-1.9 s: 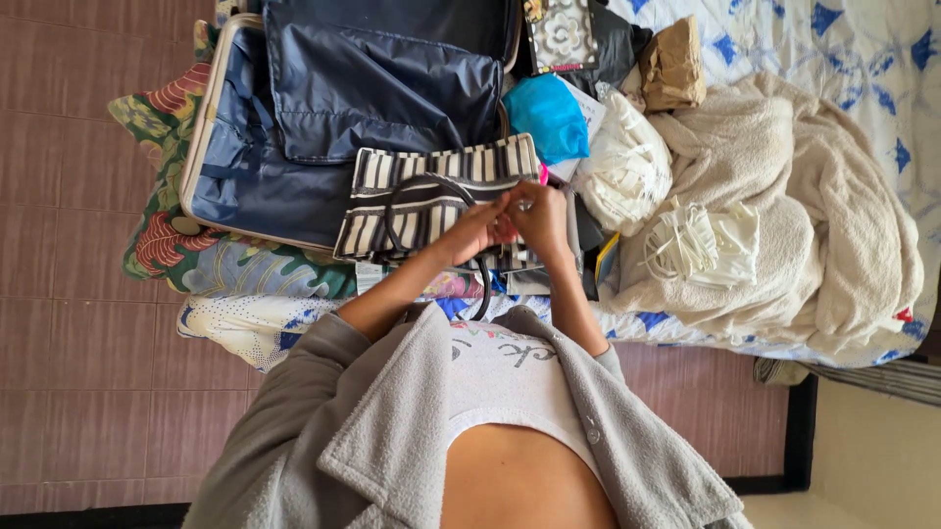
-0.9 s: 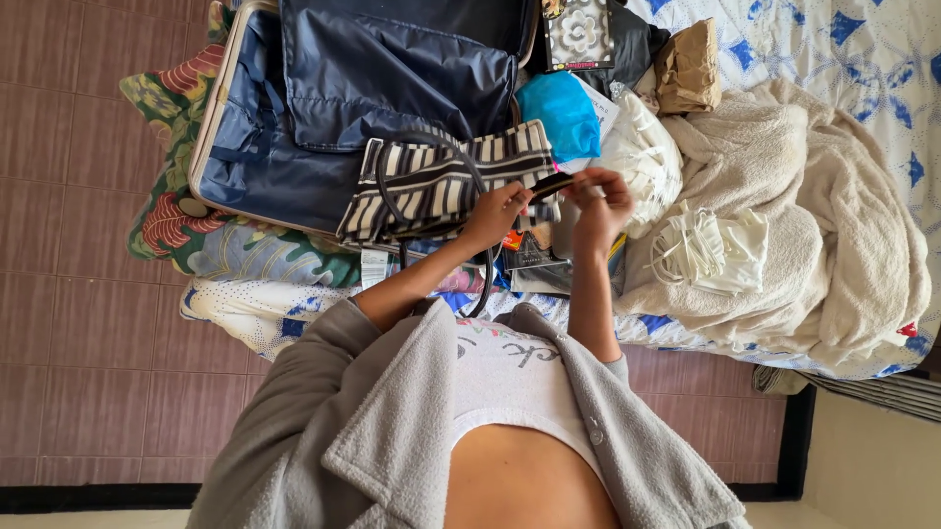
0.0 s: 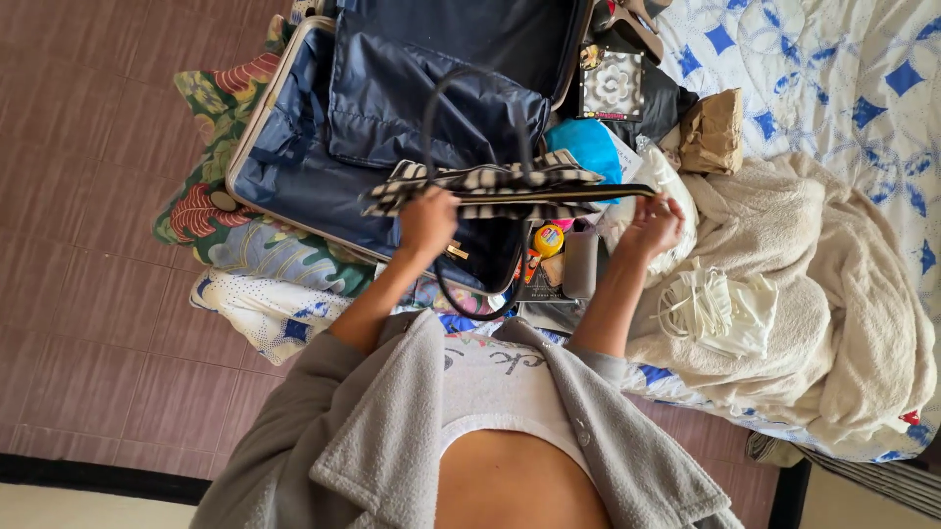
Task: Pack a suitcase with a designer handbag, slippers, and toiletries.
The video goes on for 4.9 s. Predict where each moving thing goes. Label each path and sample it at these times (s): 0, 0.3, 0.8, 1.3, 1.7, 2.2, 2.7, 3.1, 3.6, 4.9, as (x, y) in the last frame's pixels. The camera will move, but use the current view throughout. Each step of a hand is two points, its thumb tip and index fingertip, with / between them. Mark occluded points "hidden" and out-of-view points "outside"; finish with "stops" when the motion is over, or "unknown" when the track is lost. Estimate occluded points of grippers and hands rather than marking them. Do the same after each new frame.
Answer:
striped Christian Dior tote bag: (493, 191) (492, 194) (479, 196) (462, 217) (325, 247) (121, 234) outside outside outside outside
left hand: (451, 205)/(454, 203) (412, 190)/(407, 195) (417, 185)/(410, 190) (410, 255)/(401, 255) (270, 239)/(213, 200) (85, 258)/outside outside outside outside outside
right hand: (661, 204)/(674, 199) (647, 173)/(663, 175) (499, 239)/(505, 197) (493, 201)/(493, 207) (398, 188)/(395, 213) (113, 213)/(149, 234) outside outside (211, 39)/(236, 55) outside

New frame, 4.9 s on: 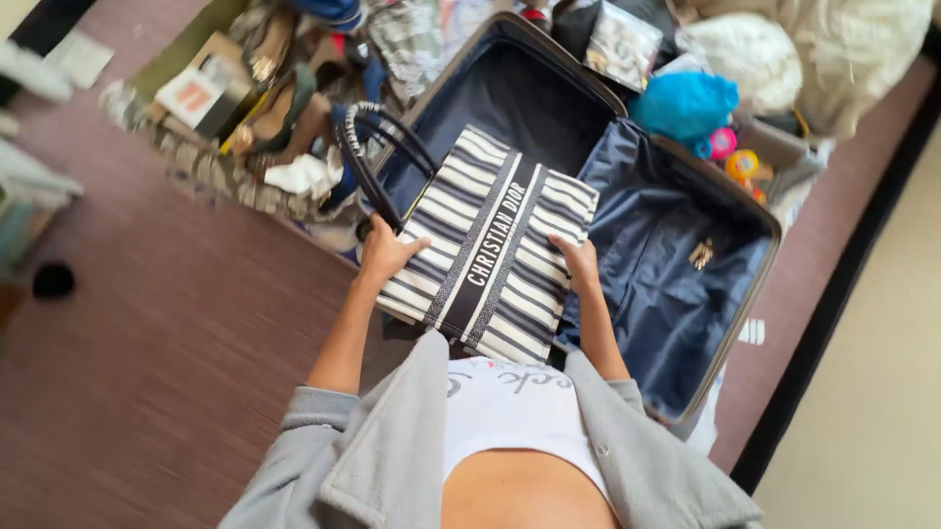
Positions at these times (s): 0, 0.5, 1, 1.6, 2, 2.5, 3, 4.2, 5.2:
striped Christian Dior tote bag: (493, 242) (509, 173) (533, 193) (517, 164) (502, 149) (510, 141) (501, 145) (511, 144) (514, 119)
left hand: (429, 235)/(378, 202) (441, 160)/(410, 127) (433, 157)/(428, 171) (442, 125)/(451, 156) (451, 125)/(439, 143) (449, 133)/(450, 138) (466, 164)/(470, 108) (478, 144)/(513, 94) (465, 159)/(475, 130)
right hand: (553, 230)/(558, 219) (540, 215)/(570, 201) (587, 220)/(595, 209) (574, 168)/(583, 163) (529, 168)/(553, 164) (540, 165)/(575, 160) (490, 193)/(545, 194) (492, 154)/(528, 112) (459, 168)/(502, 140)

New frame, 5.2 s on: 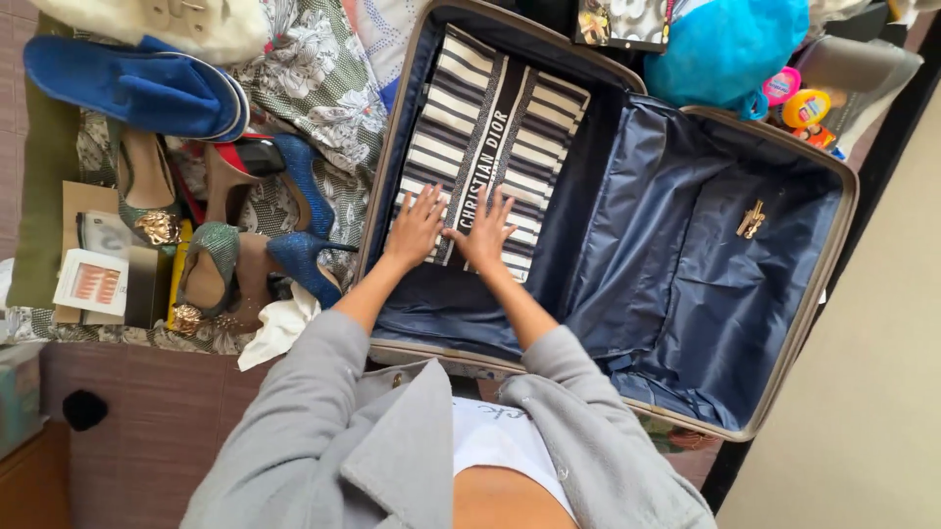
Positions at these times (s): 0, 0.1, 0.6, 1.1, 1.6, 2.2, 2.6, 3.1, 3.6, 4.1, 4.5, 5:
striped Christian Dior tote bag: (490, 154) (492, 155) (495, 160) (492, 155) (496, 171) (491, 182) (489, 185) (489, 185) (496, 164) (499, 163) (481, 168) (458, 185)
left hand: (444, 224)/(446, 194) (437, 252)/(440, 207) (426, 261)/(446, 213) (435, 260)/(450, 199) (472, 204)/(482, 140) (486, 156)/(472, 95) (491, 142)/(479, 79) (494, 149)/(479, 81) (471, 260)/(466, 184) (440, 264)/(459, 215) (468, 265)/(450, 232) (223, 434)/(236, 391)
right hand: (440, 239)/(482, 186) (437, 235)/(468, 198) (461, 274)/(499, 241) (502, 269)/(498, 227) (478, 246)/(517, 186) (476, 191)/(508, 157) (522, 145)/(565, 122) (515, 150)/(543, 121) (481, 212)/(507, 188) (464, 255)/(483, 227) (478, 282)/(502, 255) (394, 363)/(404, 327)

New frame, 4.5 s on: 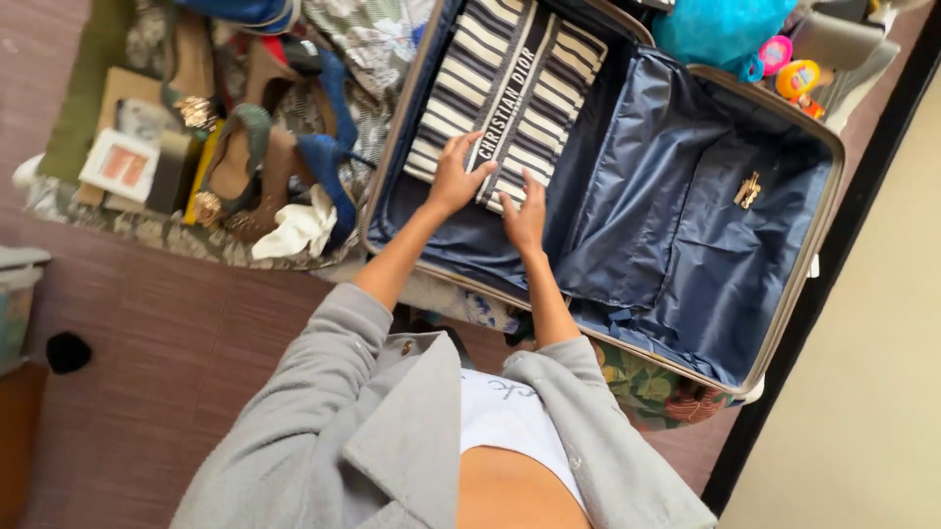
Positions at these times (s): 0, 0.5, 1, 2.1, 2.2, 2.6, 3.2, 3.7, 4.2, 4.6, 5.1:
striped Christian Dior tote bag: (509, 97) (501, 124) stops
pair of blue slippers: (235, 10) (235, 10) (235, 10) (235, 10) (235, 10) (235, 10) outside outside outside outside outside
left hand: (495, 163)/(481, 132) (277, 213)/(289, 187) outside outside outside outside outside outside outside outside (12, 123)/(45, 126)
right hand: (500, 193)/(525, 167) (429, 208)/(442, 175) (230, 195)/(251, 165) outside (130, 7)/(135, 10) (158, 23)/(161, 25) (220, 9)/(247, 34) (223, 14)/(245, 27) outside (97, 8)/(99, 8) outside

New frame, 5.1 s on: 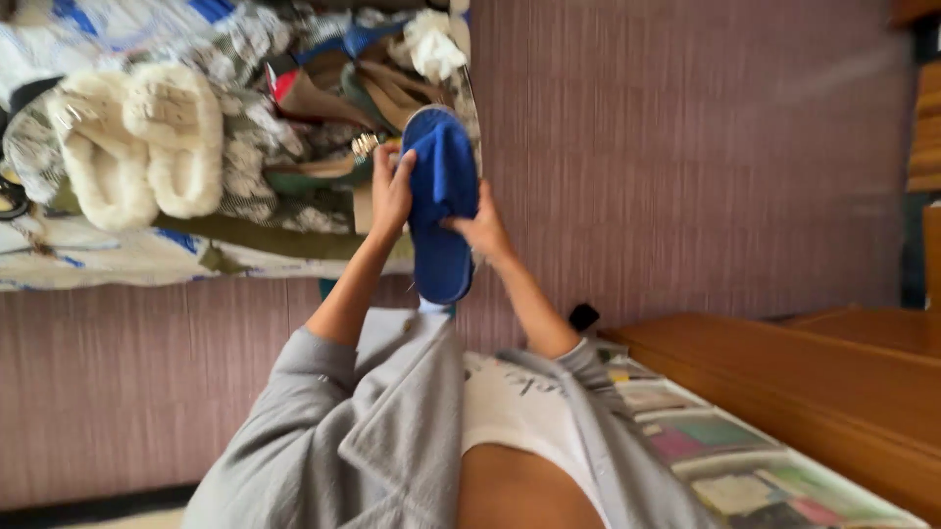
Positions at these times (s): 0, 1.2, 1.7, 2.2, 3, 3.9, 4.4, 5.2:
pair of blue slippers: (440, 203) outside outside outside outside outside outside outside
left hand: (411, 152)/(406, 151) (503, 18)/(505, 25) outside outside outside outside outside outside
right hand: (441, 218)/(461, 179) (564, 17)/outside outside outside outside outside outside outside

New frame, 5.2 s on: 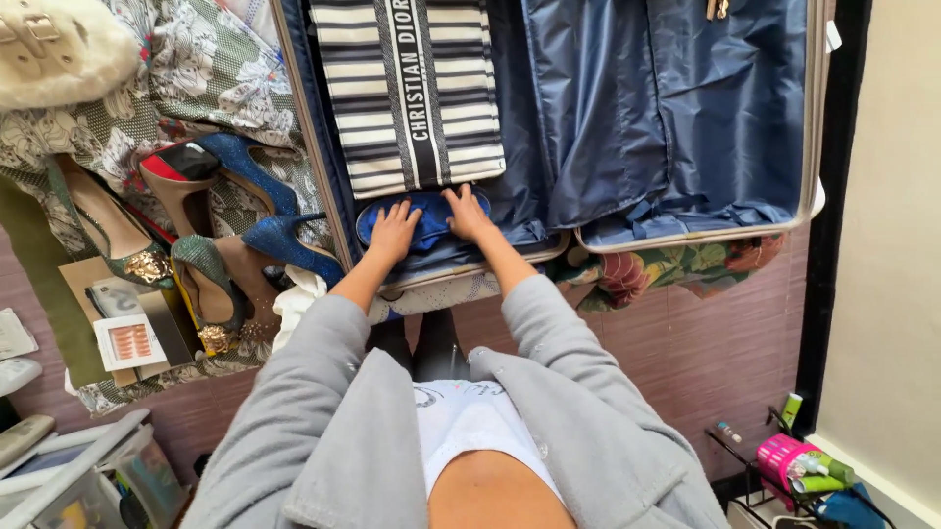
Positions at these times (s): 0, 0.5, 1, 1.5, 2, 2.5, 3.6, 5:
pair of blue slippers: (423, 219) (443, 207) stops
left hand: (409, 229)/(421, 205) (544, 194)/(539, 186) (569, 215)/(567, 211) (562, 259)/(574, 234) (479, 166)/(474, 139) (126, 280)/(159, 258) outside outside
right hand: (447, 221)/(441, 191) (581, 196)/(592, 205) (600, 198)/(601, 212) (607, 207)/(614, 188) (526, 184)/(551, 158) (398, 234)/(405, 216) (29, 351)/(63, 324) outside/(43, 70)

